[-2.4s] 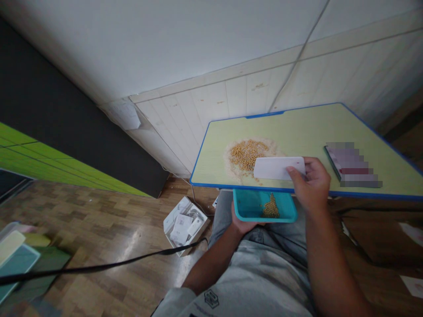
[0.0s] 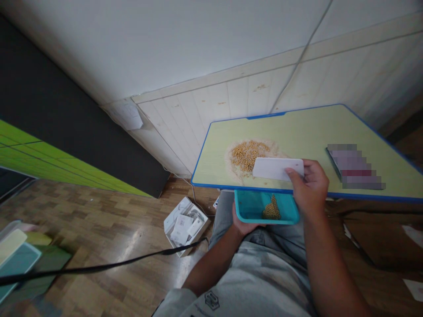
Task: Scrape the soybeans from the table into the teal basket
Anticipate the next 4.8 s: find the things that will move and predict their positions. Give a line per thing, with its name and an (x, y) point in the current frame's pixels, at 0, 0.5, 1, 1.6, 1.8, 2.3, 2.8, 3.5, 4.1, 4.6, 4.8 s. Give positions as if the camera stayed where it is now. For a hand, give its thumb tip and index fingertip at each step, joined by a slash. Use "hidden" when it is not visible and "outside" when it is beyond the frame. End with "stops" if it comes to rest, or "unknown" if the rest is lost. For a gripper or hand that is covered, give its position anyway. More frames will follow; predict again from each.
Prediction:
white plastic scraper: (278, 169) (278, 168) (279, 169) (288, 171) (286, 174) (279, 170) (279, 174) (278, 173) (278, 172) (290, 166) (294, 163)
right hand: (284, 169)/(292, 167) (286, 169)/(294, 166) (286, 168)/(293, 166) (295, 168)/(304, 167) (292, 169)/(300, 168) (286, 169)/(293, 167) (286, 171)/(292, 169) (285, 173)/(293, 171) (286, 172)/(294, 170) (297, 167)/(309, 167) (301, 165)/(313, 167)

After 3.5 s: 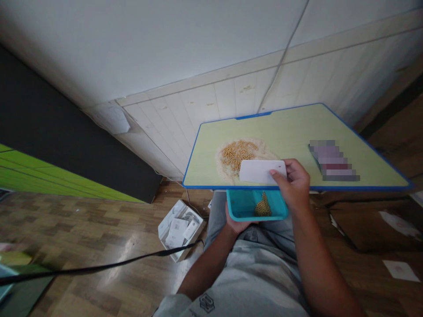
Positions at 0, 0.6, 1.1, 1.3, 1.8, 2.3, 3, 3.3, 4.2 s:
white plastic scraper: (263, 172) (264, 171) (275, 164) (278, 161) (270, 163) (266, 164) (267, 166) (258, 166) (268, 167)
right hand: (269, 171)/(276, 169) (270, 170)/(278, 168) (281, 165)/(291, 164) (283, 162)/(294, 164) (276, 164)/(283, 163) (272, 166)/(276, 163) (276, 164)/(276, 163) (269, 165)/(267, 166) (278, 167)/(282, 164)

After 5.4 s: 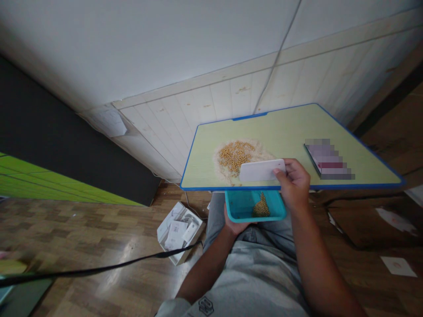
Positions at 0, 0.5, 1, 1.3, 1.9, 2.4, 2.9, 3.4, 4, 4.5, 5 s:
white plastic scraper: (263, 171) (253, 173) (261, 165) (255, 169) (269, 160) (264, 163) (254, 169) (255, 172) (256, 173) (255, 173) (256, 167)
right hand: (271, 169)/(276, 167) (263, 170)/(265, 169) (270, 165)/(275, 164) (265, 170)/(268, 166) (277, 165)/(281, 161) (273, 166)/(277, 163) (263, 169)/(266, 167) stops

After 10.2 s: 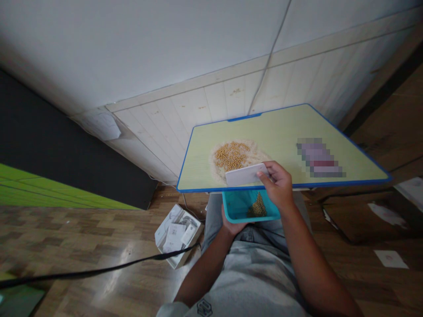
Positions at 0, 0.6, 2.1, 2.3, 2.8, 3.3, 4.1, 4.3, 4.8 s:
white plastic scraper: (247, 175) (247, 172) (256, 169) (262, 165) (265, 161) (257, 164) (256, 165) (257, 163) (255, 168)
right hand: (255, 171)/(257, 170) (256, 171)/(258, 169) (263, 170)/(268, 166) (269, 167)/(275, 164) (273, 164)/(279, 162) (266, 165)/(268, 163) (265, 164)/(268, 163) (266, 164)/(269, 162) (263, 167)/(266, 165)

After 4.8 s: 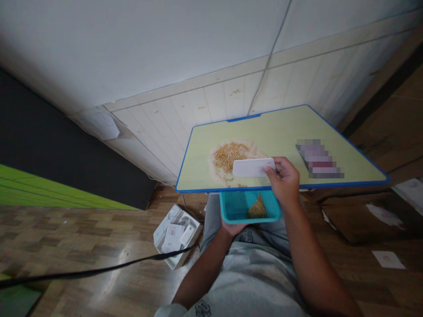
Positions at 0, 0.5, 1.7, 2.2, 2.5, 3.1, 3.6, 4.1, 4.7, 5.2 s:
white plastic scraper: (254, 168) (256, 173) (246, 171) (248, 173) (248, 173) (246, 174) (246, 174) (246, 174) (249, 174) (246, 169)
right hand: (263, 167)/(266, 165) (264, 169)/(267, 167) (255, 168)/(257, 167) (257, 170)/(259, 169) (255, 169)/(259, 169) stops

